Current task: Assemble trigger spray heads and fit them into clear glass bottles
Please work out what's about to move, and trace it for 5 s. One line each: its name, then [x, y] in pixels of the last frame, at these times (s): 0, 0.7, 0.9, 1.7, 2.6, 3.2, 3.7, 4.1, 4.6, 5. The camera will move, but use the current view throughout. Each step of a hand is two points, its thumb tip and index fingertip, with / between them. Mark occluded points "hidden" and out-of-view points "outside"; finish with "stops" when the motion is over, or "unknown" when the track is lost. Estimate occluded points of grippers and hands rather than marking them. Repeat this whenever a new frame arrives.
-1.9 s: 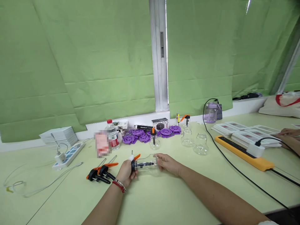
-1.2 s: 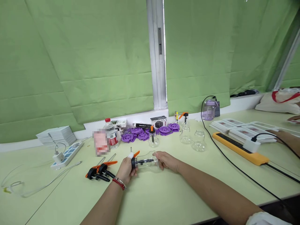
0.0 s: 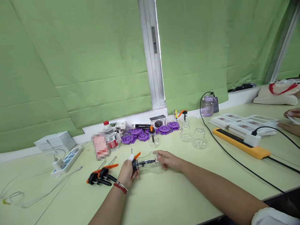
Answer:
clear glass bottle: [150, 162] [151, 161] [149, 160] [150, 161] [151, 162] [155, 159] [169, 140] [167, 139] stops
black and orange spray head: [135, 164] [136, 164] [134, 163] [135, 163] [137, 164] [143, 159] [169, 128] [166, 128] stops
black and orange spray head: [105, 173] [105, 173] [105, 173] [105, 173] [105, 173] [105, 173] [120, 168] [131, 165] [137, 163] [135, 163]
left hand: [135, 154]/[137, 163] [135, 153]/[138, 164] [133, 153]/[137, 163] [134, 153]/[136, 163] [136, 153]/[138, 164] [137, 156]/[140, 160] [120, 162]/[116, 161] [133, 165]/[131, 161] [139, 166]/[139, 156] [137, 169]/[137, 155]
right hand: [157, 156]/[153, 152] [157, 152]/[158, 164] [158, 152]/[154, 159] [158, 165]/[153, 148] [158, 155]/[154, 156] [157, 167]/[152, 151] [167, 141]/[171, 136] [166, 141]/[171, 134] [169, 137]/[173, 129] [190, 136]/[213, 128]

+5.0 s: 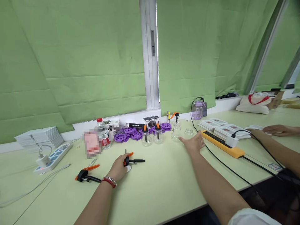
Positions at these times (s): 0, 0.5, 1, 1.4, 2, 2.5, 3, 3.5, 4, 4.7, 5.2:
clear glass bottle: [188, 137] [181, 129] [149, 151] [144, 156] [146, 156] [142, 163] [144, 162] [142, 159] stops
left hand: [129, 167]/[130, 154] [130, 162]/[127, 153] [135, 162]/[131, 152] [137, 165]/[135, 153] [137, 166]/[137, 156] [128, 155]/[131, 156] [132, 152]/[133, 159] [128, 152]/[129, 158] stops
right hand: [180, 136]/[200, 130] [175, 135]/[186, 127] [156, 157]/[148, 146] [150, 163]/[144, 150] [149, 162]/[148, 147] [143, 175]/[141, 156] [146, 156]/[145, 152] [147, 158]/[144, 148] [147, 157]/[144, 149] [148, 151]/[144, 155] [147, 153]/[144, 154]

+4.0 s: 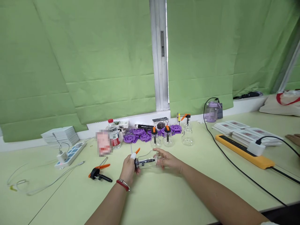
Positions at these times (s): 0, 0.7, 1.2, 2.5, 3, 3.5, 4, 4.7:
black and orange spray head: [136, 162] [137, 163] [137, 162] [136, 164] [138, 164] [137, 163] [144, 143] [144, 136]
clear glass bottle: [151, 161] [151, 162] [151, 162] [150, 161] [152, 164] [151, 162] [148, 157] [146, 148]
black and orange spray head: [95, 173] [95, 173] [95, 173] [95, 173] [95, 173] [95, 173] [95, 173] [124, 168]
left hand: [136, 153]/[137, 159] [136, 153]/[137, 159] [137, 153]/[137, 159] [135, 154]/[138, 160] [136, 154]/[139, 160] [137, 154]/[137, 161] [129, 153]/[128, 152] [127, 163]/[123, 161]
right hand: [157, 160]/[153, 150] [158, 153]/[154, 158] [156, 155]/[153, 156] [156, 164]/[154, 152] [157, 158]/[157, 159] [157, 158]/[154, 148] [147, 164]/[151, 152] [144, 151]/[151, 145]

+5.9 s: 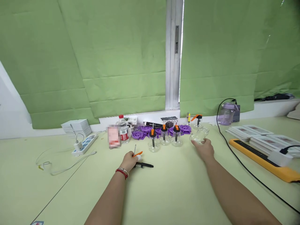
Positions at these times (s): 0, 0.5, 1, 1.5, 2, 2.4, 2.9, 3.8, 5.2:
black and orange spray head: [137, 162] [137, 159] [139, 158] [143, 160] [148, 161] stops
clear glass bottle: [199, 135] [172, 146] [169, 152] [160, 156] [162, 158] [162, 157] [162, 158] [163, 161] [161, 158]
left hand: [140, 156]/[135, 158] [138, 150]/[136, 154] [140, 149]/[139, 153] [145, 150]/[144, 154] [149, 151]/[147, 156] stops
right hand: [193, 140]/[204, 139] [172, 155]/[173, 140] [177, 152]/[175, 145] [170, 158]/[169, 149] [167, 162]/[167, 151] [168, 162]/[167, 150] [170, 164]/[168, 149] [166, 160]/[166, 153] [170, 146]/[164, 152]

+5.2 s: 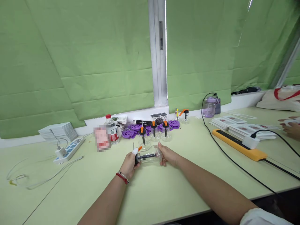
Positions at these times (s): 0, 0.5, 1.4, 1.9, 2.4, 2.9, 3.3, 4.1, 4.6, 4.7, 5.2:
left hand: [139, 148]/[139, 156] [138, 148]/[138, 155] [135, 147]/[135, 154] [135, 148]/[135, 154] [135, 147]/[136, 154] [135, 147]/[135, 153] [135, 147]/[135, 153] [134, 148]/[136, 154] [132, 147]/[135, 153] stops
right hand: [159, 142]/[154, 149] [157, 145]/[157, 159] [157, 155]/[153, 145] [156, 155]/[153, 144] [156, 155]/[153, 145] [156, 155]/[153, 145] [156, 152]/[152, 148] [154, 155]/[152, 147] [155, 160]/[152, 143] stops

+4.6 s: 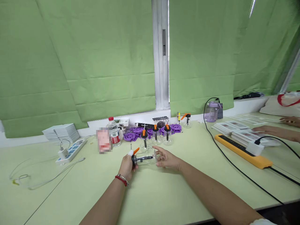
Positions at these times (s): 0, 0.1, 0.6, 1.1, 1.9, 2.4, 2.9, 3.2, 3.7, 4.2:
black and orange spray head: [134, 159] [135, 159] [135, 160] [135, 159] [137, 160] [137, 160] [137, 159] [136, 159] [136, 151] [130, 146]
clear glass bottle: [149, 158] [149, 157] [149, 159] [150, 159] [151, 159] [151, 159] [151, 160] [151, 160] [145, 164] [133, 158]
left hand: [134, 150]/[137, 156] [134, 150]/[138, 156] [133, 150]/[136, 157] [134, 150]/[136, 157] [136, 150]/[137, 159] [136, 149]/[137, 158] [136, 149]/[136, 158] [134, 148]/[137, 157] [146, 158]/[141, 152] [137, 153]/[132, 146]
right hand: [157, 164]/[154, 147] [156, 163]/[154, 148] [156, 162]/[153, 147] [157, 164]/[153, 146] [157, 152]/[154, 154] [157, 152]/[155, 156] [158, 152]/[154, 156] [158, 151]/[153, 155] [152, 158]/[148, 156] [144, 154]/[151, 140]

